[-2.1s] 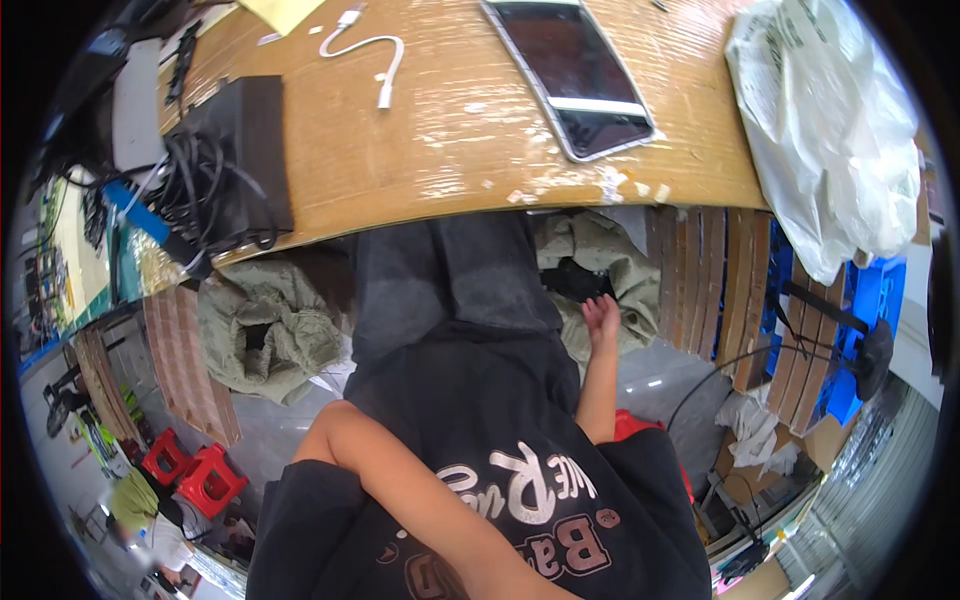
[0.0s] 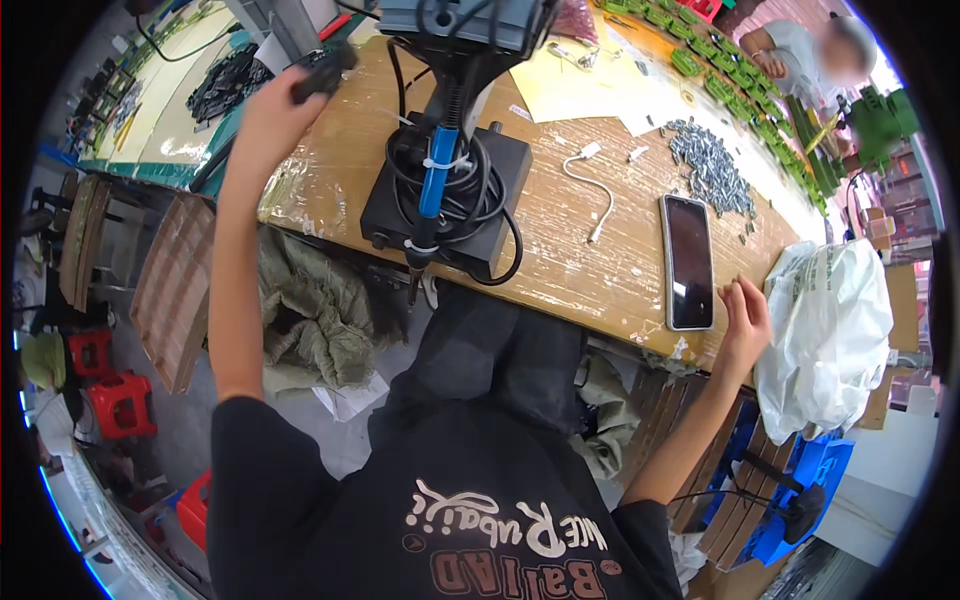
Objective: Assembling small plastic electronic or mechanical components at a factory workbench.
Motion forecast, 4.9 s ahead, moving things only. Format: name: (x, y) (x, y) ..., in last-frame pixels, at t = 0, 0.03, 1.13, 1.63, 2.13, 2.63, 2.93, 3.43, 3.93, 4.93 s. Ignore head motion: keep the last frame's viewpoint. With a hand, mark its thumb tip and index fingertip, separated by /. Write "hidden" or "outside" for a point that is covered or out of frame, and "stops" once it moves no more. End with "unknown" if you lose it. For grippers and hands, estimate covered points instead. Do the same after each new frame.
black plastic chassis: (321, 76) (307, 83) (551, 395) (533, 408) (441, 406) (396, 369) (396, 367) (397, 363) stops
left hand: (319, 89)/(310, 76) (307, 107)/(299, 91) (540, 427)/(504, 401) (527, 438)/(510, 412) (467, 421)/(504, 417) (431, 361)/(422, 342) (434, 356)/(425, 337) (435, 356)/(426, 334) (435, 351)/(425, 330) (433, 348)/(423, 329)
right hand: (731, 280)/(733, 270) (734, 292)/(736, 282) (592, 391)/(609, 379) (585, 388)/(604, 370) (511, 392)/(529, 370) (457, 400)/(459, 369) (456, 404)/(457, 374) (457, 404)/(460, 373) (456, 396)/(459, 368) (454, 398)/(455, 367)

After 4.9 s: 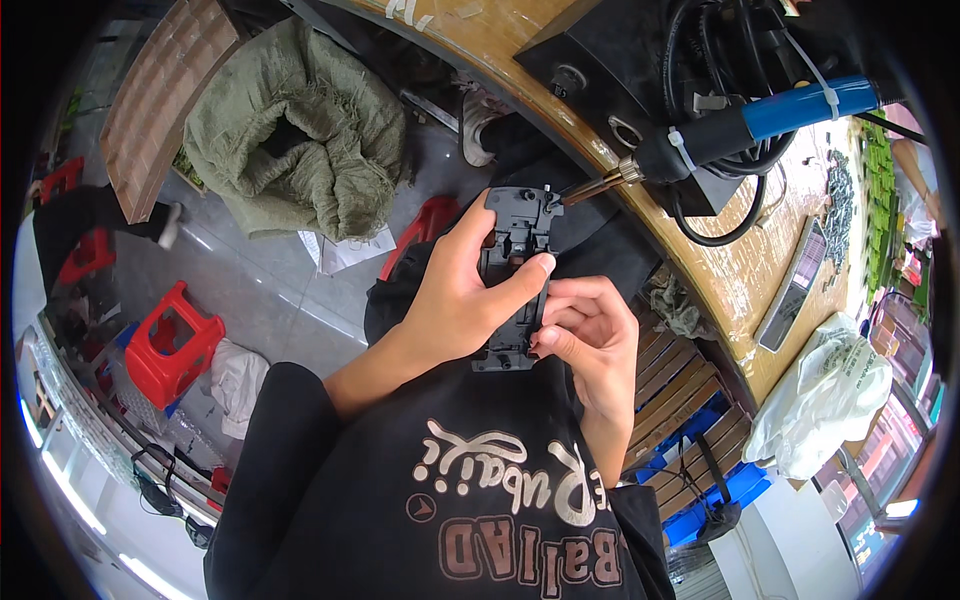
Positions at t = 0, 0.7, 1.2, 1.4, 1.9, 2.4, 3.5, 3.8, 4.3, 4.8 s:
black plastic chassis: (514, 276) (520, 279) (523, 294) (529, 295) (635, 349) (581, 332) (586, 333) (586, 333) (586, 333) hidden
green woven sack: (675, 308) (675, 308) (675, 308) (675, 308) (675, 308) (675, 308) (605, 373) (605, 358) (602, 364) (600, 366)
left hand: (545, 262)/(536, 227) (545, 259)/(534, 224) (540, 268)/(531, 228) (540, 266)/(531, 230) (484, 231)/(474, 206) (474, 240)/(470, 226) (551, 299)/(546, 276) (585, 275)/(575, 269) (614, 318)/(604, 313) (607, 324)/(594, 309)

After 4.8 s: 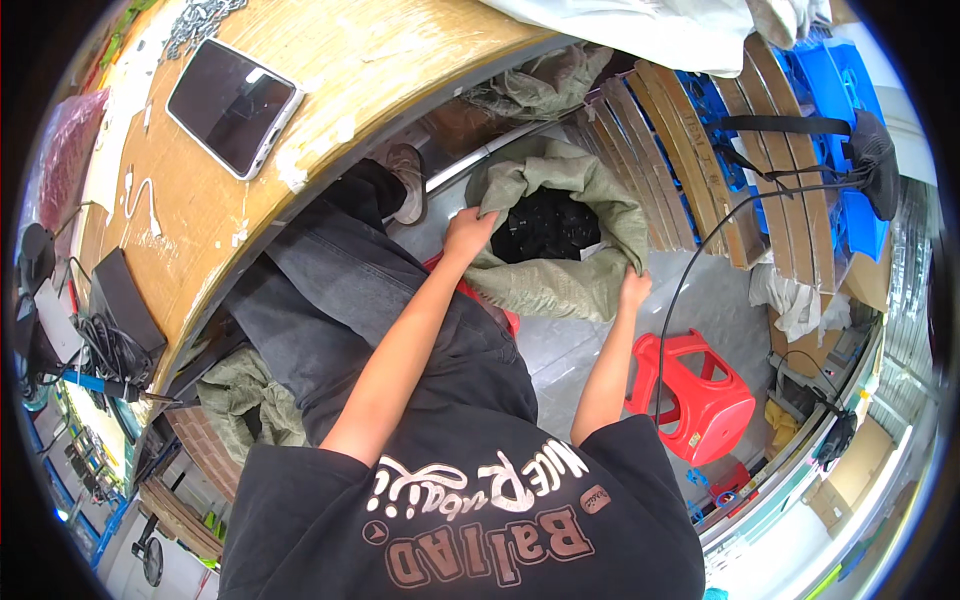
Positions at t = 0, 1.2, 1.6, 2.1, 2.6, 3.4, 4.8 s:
green woven sack: (555, 232) (528, 230) (494, 237) stops
left hand: (495, 211)/(483, 216) (538, 304)/(552, 285) (304, 388)/(305, 373) (265, 406)/(264, 403) (295, 370)/(290, 373) (286, 343)/(279, 333) (257, 352)/(248, 344)
right hand: (631, 264)/(638, 265) (576, 230)/(593, 208) (379, 70)/(364, 48) outside outside (441, 29)/(425, 17) (463, 24)/(452, 1)

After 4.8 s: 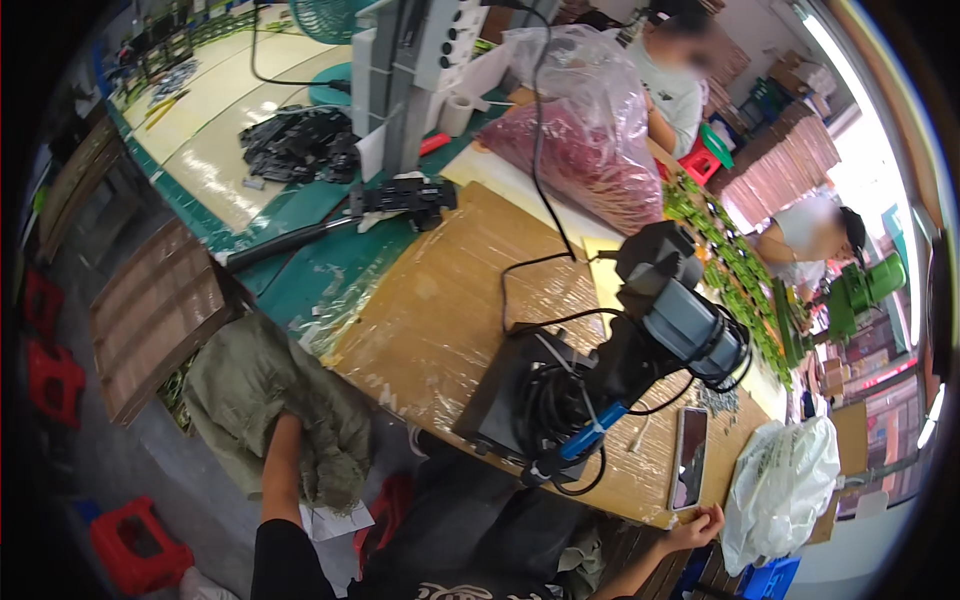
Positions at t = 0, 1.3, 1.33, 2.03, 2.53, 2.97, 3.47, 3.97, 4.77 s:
bunch of black plastic chassis: hidden (274, 439) (273, 441) (229, 484) (342, 336) (438, 284) stops
left hand: (320, 384)/(320, 367) (281, 463)/(276, 432) (279, 465)/(273, 434) (217, 476)/(212, 472) (308, 326)/(310, 308) (426, 271)/(388, 276) (296, 413)/(299, 417) (281, 413)/(280, 405) (256, 404)/(254, 395)
right hand: (708, 516)/(715, 506) (720, 498)/(724, 485) (719, 497)/(724, 485) (709, 500)/(715, 487) (703, 504)/(709, 492) (701, 506)/(706, 493) (709, 504)/(711, 491) unknown

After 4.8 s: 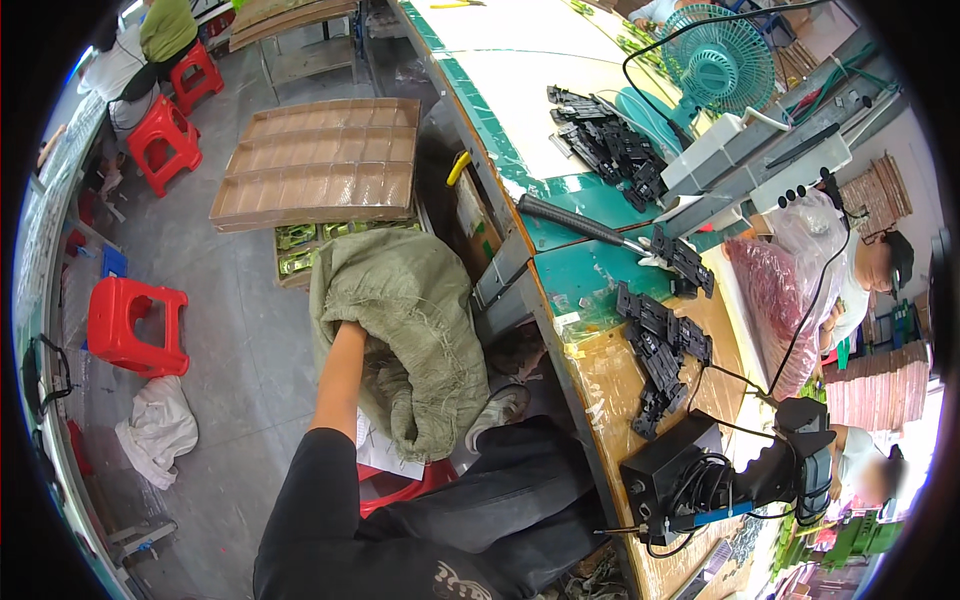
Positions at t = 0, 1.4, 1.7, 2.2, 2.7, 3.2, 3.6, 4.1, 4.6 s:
large green woven sack: (402, 336) (402, 336) (402, 336) (402, 336) (405, 350) (401, 363) (409, 391) stops
small bunch of black plastic chassis: hidden hidden hidden hidden hidden (383, 345) (376, 355) (412, 328) (691, 345)
left hand: (369, 307)/(372, 299) (362, 289)/(364, 279) (363, 303)/(365, 293) (374, 300)/(375, 288) (396, 268)/(393, 257) (390, 300)/(386, 286) (354, 354)/(373, 345) (373, 341)/(401, 340) (655, 349)/(692, 358)

